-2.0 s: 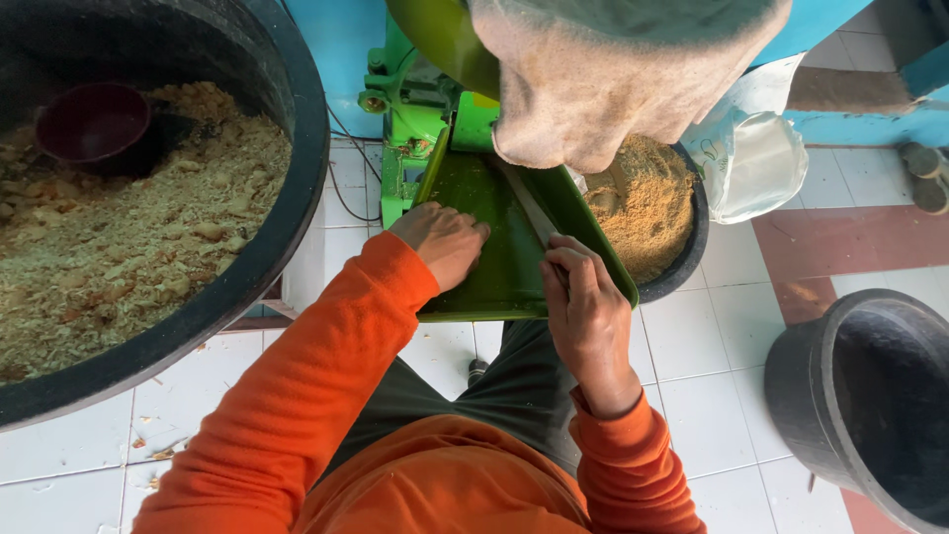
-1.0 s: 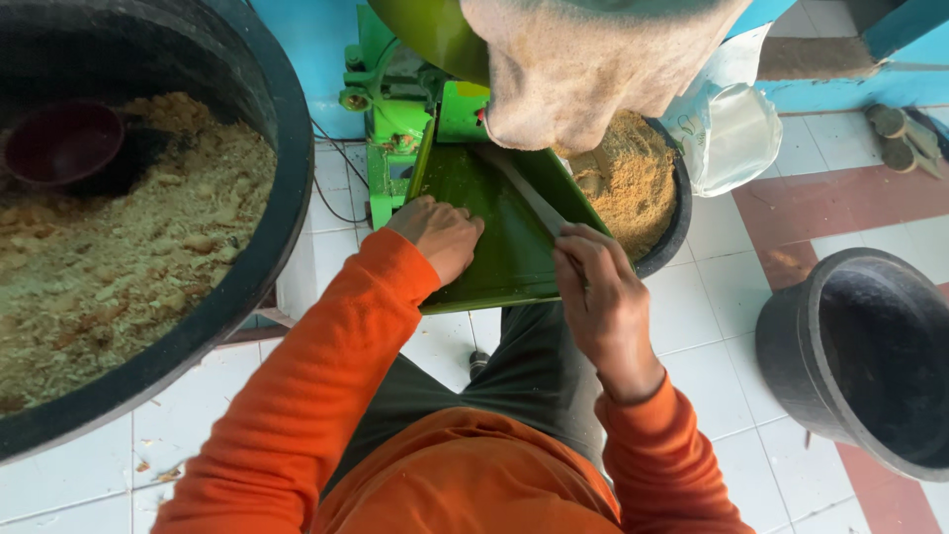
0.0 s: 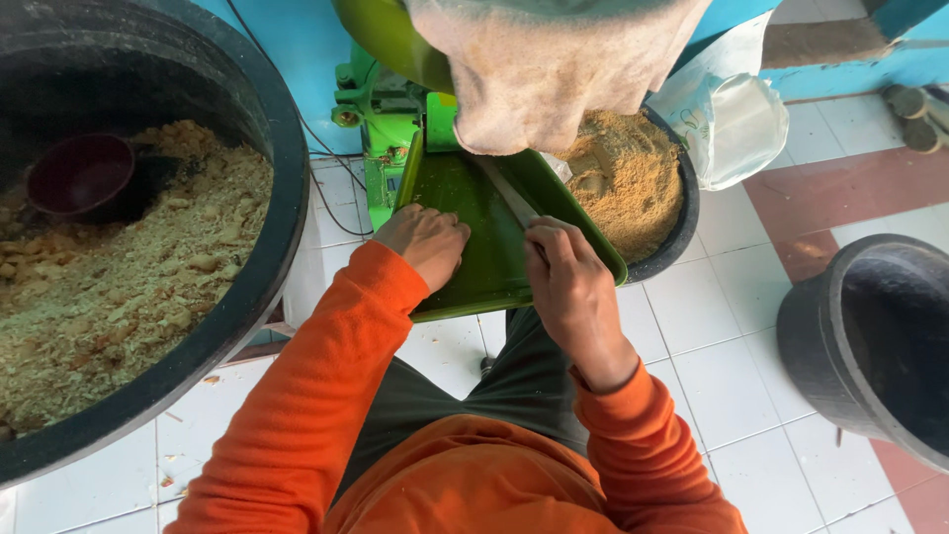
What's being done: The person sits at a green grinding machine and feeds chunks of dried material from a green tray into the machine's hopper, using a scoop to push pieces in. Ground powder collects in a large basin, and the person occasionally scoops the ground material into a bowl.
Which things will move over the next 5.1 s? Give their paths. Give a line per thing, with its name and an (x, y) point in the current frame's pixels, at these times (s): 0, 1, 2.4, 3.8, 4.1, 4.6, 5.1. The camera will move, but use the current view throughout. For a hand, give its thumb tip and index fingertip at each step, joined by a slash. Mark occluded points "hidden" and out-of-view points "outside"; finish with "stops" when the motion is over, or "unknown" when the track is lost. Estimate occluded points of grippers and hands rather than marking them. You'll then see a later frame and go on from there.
wooden spatula: (525, 215) (535, 219) (496, 227) (539, 226) (593, 265) (514, 233) (591, 237)
left hand: (452, 247)/(450, 245) (454, 248)/(453, 246) (458, 252)/(451, 247) (454, 258)/(454, 249) (449, 254)/(448, 251) (444, 240)/(437, 241) (404, 174)/(416, 132)
right hand: (528, 244)/(534, 234) (543, 253)/(542, 236) (500, 270)/(500, 252) (553, 257)/(553, 242) (644, 318)/(653, 304) (542, 278)/(541, 261) (701, 280)/(714, 278)

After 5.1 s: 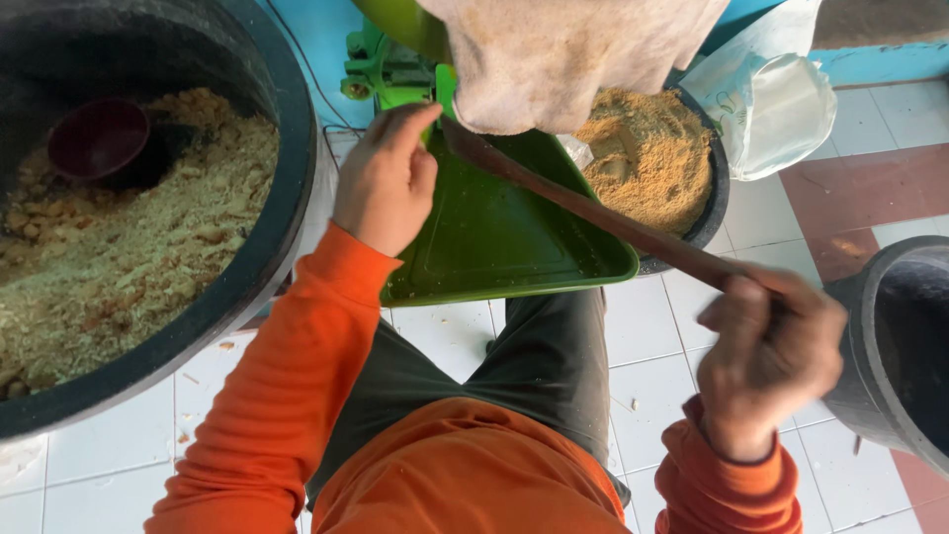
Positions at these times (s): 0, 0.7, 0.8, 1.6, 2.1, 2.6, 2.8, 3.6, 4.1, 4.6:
wooden spatula: (615, 225) (381, 119) (298, 149) (400, 222) (391, 196) (408, 223) (420, 222) (548, 200) (693, 234) (587, 199)
left hand: (423, 151)/(437, 107) (437, 187)/(427, 171) (417, 196)/(408, 183) (467, 238)/(463, 223) (465, 235)/(463, 220) (471, 236)/(462, 222) (473, 232)/(464, 218) (498, 223)/(495, 203) (453, 206)/(471, 191) (462, 221)/(477, 193)
right hand: (732, 278)/(746, 276) (513, 299)/(477, 268) (476, 296)/(440, 280) (512, 239)/(542, 186) (534, 261)/(511, 223) (481, 191)/(469, 161) (505, 176)/(512, 164) (557, 249)/(537, 177) (747, 244)/(801, 229) (628, 240)/(669, 232)

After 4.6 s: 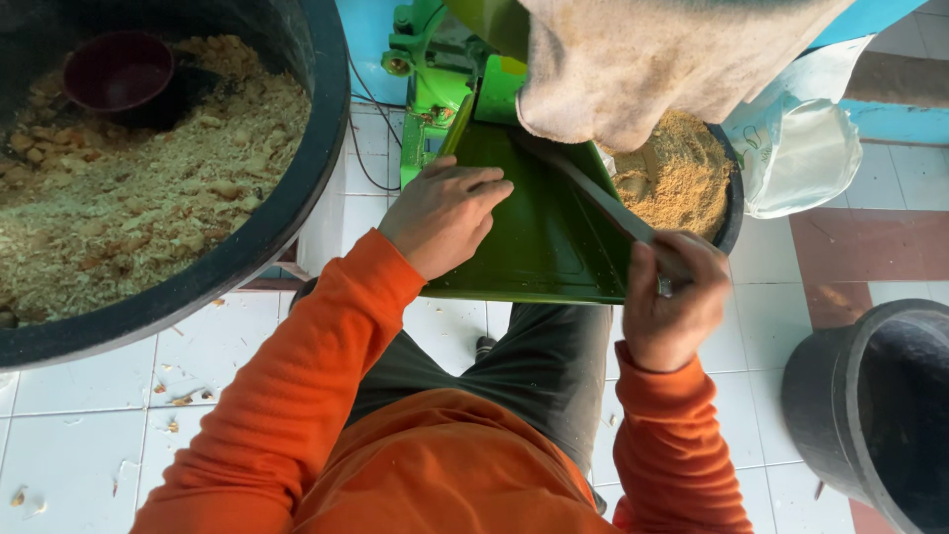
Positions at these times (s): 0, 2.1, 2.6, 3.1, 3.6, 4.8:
maroon and black bowl: (123, 77) (123, 77) (180, 83) (208, 119) (148, 87) (159, 123)
left hand: (485, 213)/(505, 188) (113, 216)/(69, 182) (118, 288)/(70, 258) (139, 327)/(83, 297) (136, 333)/(79, 303) (158, 321)/(107, 298)
right hand: (651, 259)/(695, 259) (429, 245)/(475, 197) (215, 78)/(254, 59) (215, 85)/(202, 49) (80, 199)/(86, 186) (194, 101)/(188, 64)

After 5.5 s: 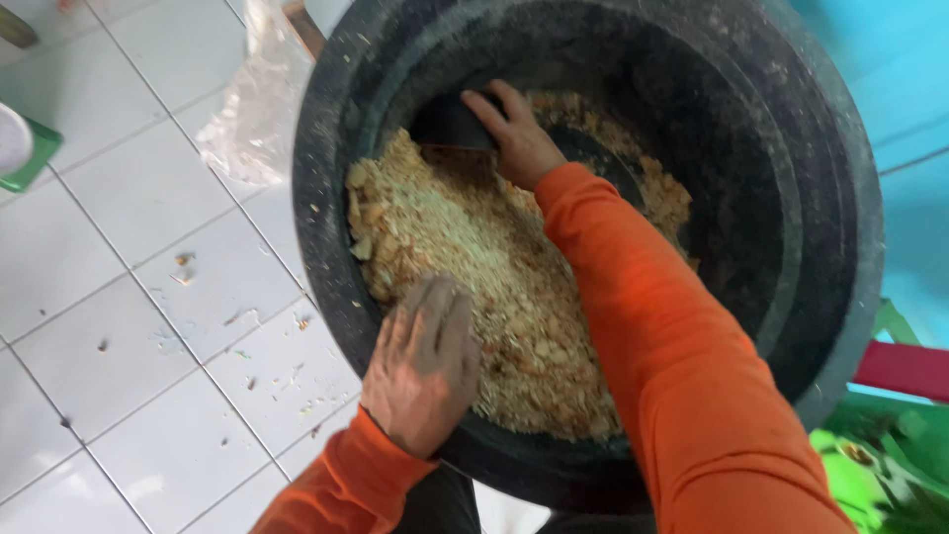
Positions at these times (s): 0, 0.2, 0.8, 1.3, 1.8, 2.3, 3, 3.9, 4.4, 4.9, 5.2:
maroon and black bowl: (457, 126) (519, 170) (495, 135) (637, 199) (670, 204) (719, 279) (747, 256) (743, 281) (747, 288) (818, 377) outside
left hand: (458, 329)/(458, 292) (458, 316)/(459, 276) (455, 320)/(449, 279) (464, 313)/(461, 273) (461, 316)/(459, 275) (498, 286)/(492, 245) (520, 243)/(513, 204) (893, 273)/(871, 100) (889, 279)/(857, 200) (898, 269)/(836, 239) outside/(910, 451)
right hand: (511, 135)/(464, 84) (556, 183)/(513, 142) (497, 144)/(497, 105) (672, 218)/(614, 176) (691, 233)/(658, 181) (729, 276)/(729, 230) (846, 228)/(770, 202) (843, 251)/(761, 219) (848, 251)/(757, 223) (925, 349)/(814, 283) outside/(940, 495)

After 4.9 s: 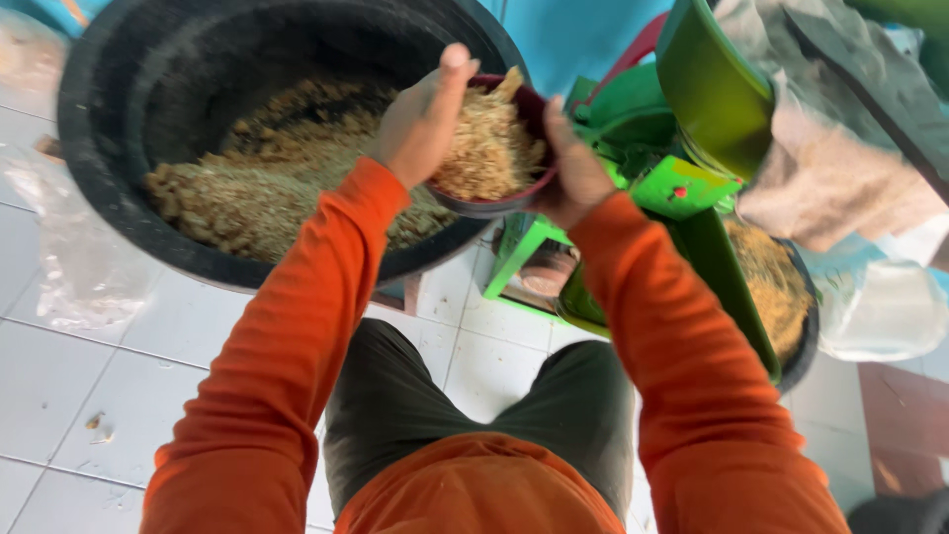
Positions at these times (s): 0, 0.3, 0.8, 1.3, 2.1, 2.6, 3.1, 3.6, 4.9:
maroon and black bowl: (489, 148) (637, 229) (703, 267) (692, 253) (706, 251) (690, 245) (483, 152) (368, 148) (394, 176)
left hand: (455, 57)/(471, 73) (627, 157)/(617, 164) (643, 193)/(645, 197) (604, 242)/(620, 203) (615, 239)/(628, 179) (641, 217)/(636, 199) (436, 166)/(431, 173) (317, 165)/(326, 195) (580, 277)/(584, 263)
right hand: (557, 98)/(502, 111) (707, 187)/(653, 177) (703, 249)/(733, 220) (678, 277)/(726, 231) (689, 290)/(759, 259) (689, 308)/(808, 248) (629, 282)/(629, 259) (653, 271)/(649, 278) (631, 262)/(620, 237)

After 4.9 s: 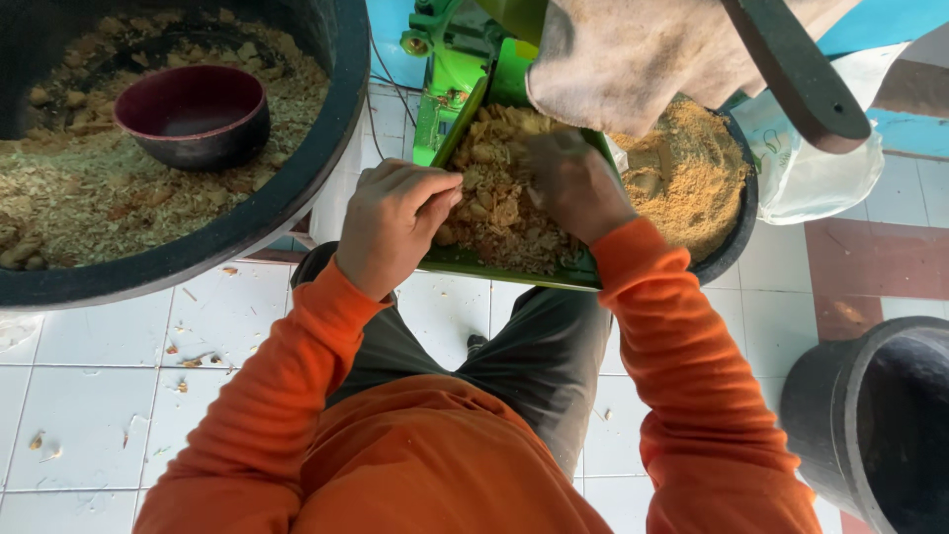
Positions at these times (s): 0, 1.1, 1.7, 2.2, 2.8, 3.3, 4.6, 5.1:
wooden spatula: (778, 42) outside (777, 290) (691, 224) (649, 197) (665, 203) (670, 211) (670, 213)
left hand: (456, 197)/(457, 180) (492, 212)/(484, 210) (521, 152)/(528, 118) (507, 163)/(516, 158) (494, 160)/(504, 145) (491, 155)/(483, 145) (498, 155)/(501, 125) (493, 155)/(499, 147)
right hand: (531, 165)/(514, 138) outside (895, 373)/outside (709, 217)/(772, 238) (662, 224)/(711, 232) (666, 214)/(707, 231) (657, 239)/(699, 250) (670, 241)/(712, 258)

